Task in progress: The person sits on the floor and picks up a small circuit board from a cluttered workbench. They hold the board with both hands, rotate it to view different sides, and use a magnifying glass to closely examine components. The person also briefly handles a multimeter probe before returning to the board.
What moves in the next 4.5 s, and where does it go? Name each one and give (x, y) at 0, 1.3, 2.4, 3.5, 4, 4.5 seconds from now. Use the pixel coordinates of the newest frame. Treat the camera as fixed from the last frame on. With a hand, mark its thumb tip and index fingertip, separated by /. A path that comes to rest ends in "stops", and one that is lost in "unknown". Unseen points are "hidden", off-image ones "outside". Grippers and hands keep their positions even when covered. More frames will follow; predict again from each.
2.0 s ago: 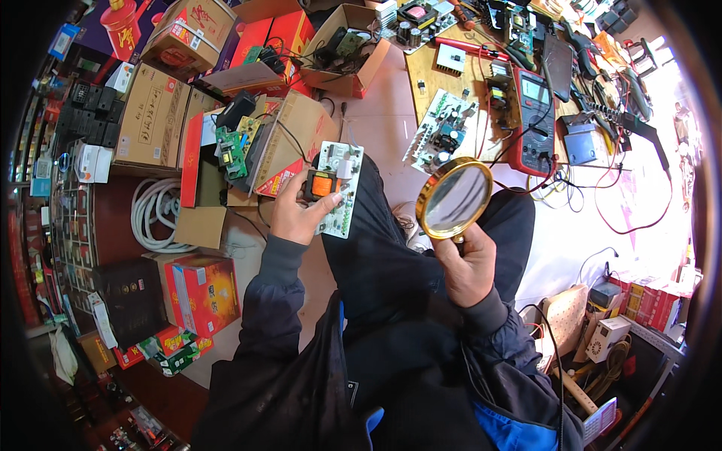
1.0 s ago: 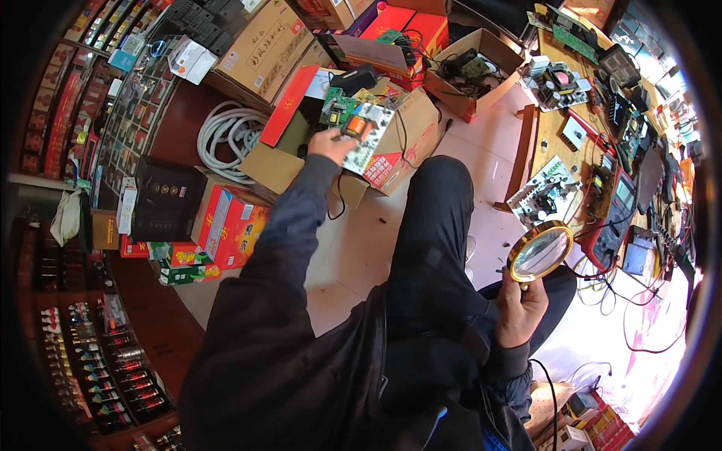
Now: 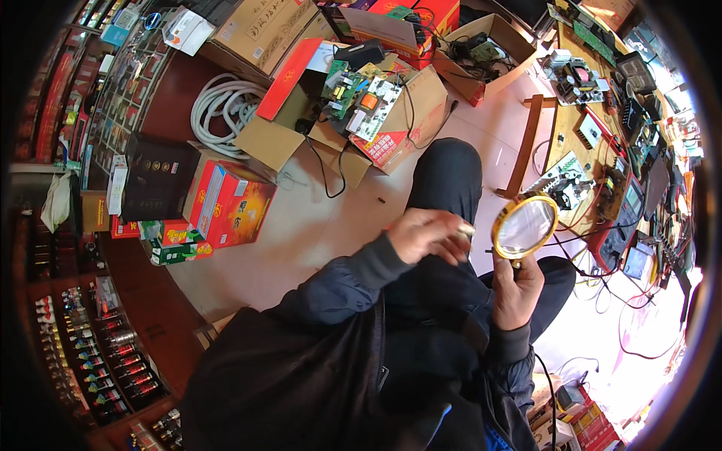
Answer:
gold-rimmed magnifying glass: (525, 227) (538, 226) (515, 221) (519, 231) (518, 240) (524, 244)
left hand: (453, 219)/(466, 231) (490, 175)/(498, 172) (499, 178)/(506, 187) (498, 181)/(506, 189) stops
right hand: (499, 256)/(499, 245) (523, 265)/(523, 251) (509, 270)/(510, 255) (511, 279)/(515, 262) (511, 288)/(516, 271) (514, 293)/(520, 275)

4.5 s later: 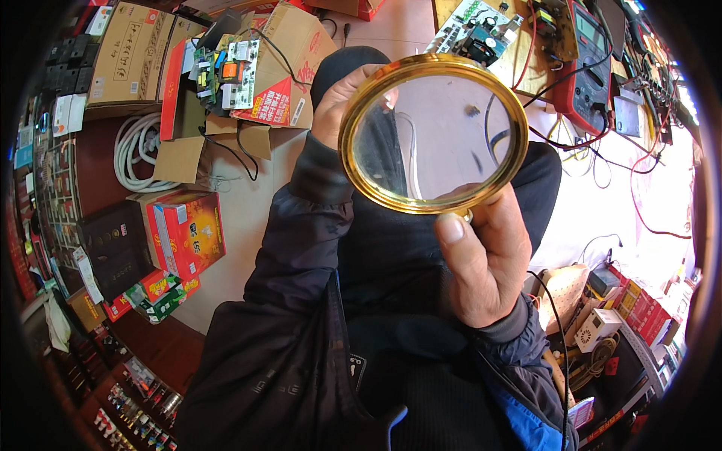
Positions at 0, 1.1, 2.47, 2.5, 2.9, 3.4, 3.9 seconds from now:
gold-rimmed magnifying glass: (432, 134) (432, 124) (439, 115) (439, 116) (435, 117) (429, 119) (384, 148)
left hand: (378, 79)/(396, 71) (383, 74)/(404, 90) (395, 81)/(391, 103) (395, 81)/(391, 103) (389, 79)/(385, 104) (382, 82)/(376, 113) (363, 89)/(360, 96)
right hand: (449, 216)/(449, 184) (448, 203)/(450, 174) (450, 189)/(450, 168) (451, 189)/(450, 167) (445, 189)/(447, 168) (445, 190)/(445, 169) (421, 208)/(427, 190)

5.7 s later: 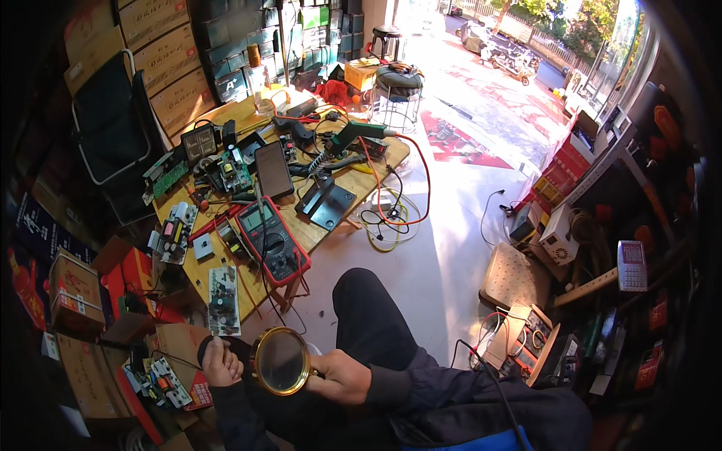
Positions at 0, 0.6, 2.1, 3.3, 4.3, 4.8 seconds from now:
gold-rimmed magnifying glass: (281, 361) (221, 248) (532, 57) (442, 65) (429, 79) (423, 75)
white circuit board with red transformer: hidden hidden (452, 12) (415, 37) (417, 61) (416, 64)
left hand: (213, 337)/(221, 349) (253, 373)/(244, 380) (528, 164)/(523, 166) (404, 74)/(401, 75) stops
right hand: (307, 381)/(300, 376) (213, 267)/(215, 273) (533, 59)/(533, 62) (441, 69)/(440, 72) (431, 85)/(428, 86) (433, 78)/(429, 79)

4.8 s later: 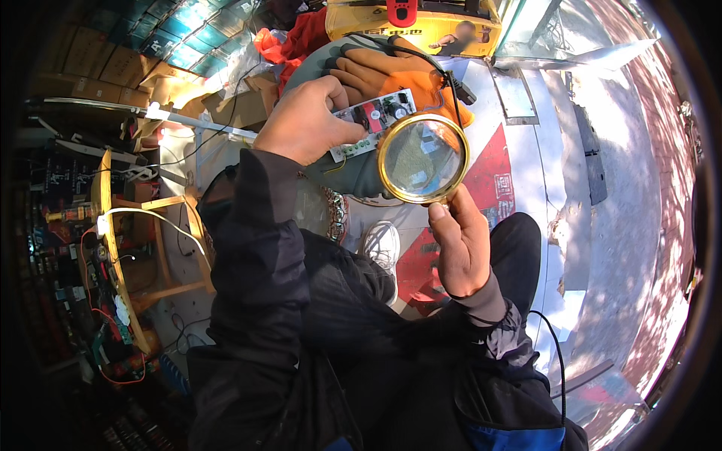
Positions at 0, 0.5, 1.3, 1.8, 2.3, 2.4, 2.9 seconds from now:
left hand: (352, 134)/(337, 113) (362, 133)/(335, 114) (368, 130)/(372, 98) (367, 132)/(373, 95) (368, 133)/(374, 94) (367, 132)/(370, 97) (369, 134)/(366, 101)
right hand: (436, 209)/(430, 193) (429, 214)/(426, 207) (432, 221)/(428, 212) (430, 221)/(429, 216) (432, 221)/(428, 216) (430, 223)/(428, 215) (430, 221)/(426, 208)

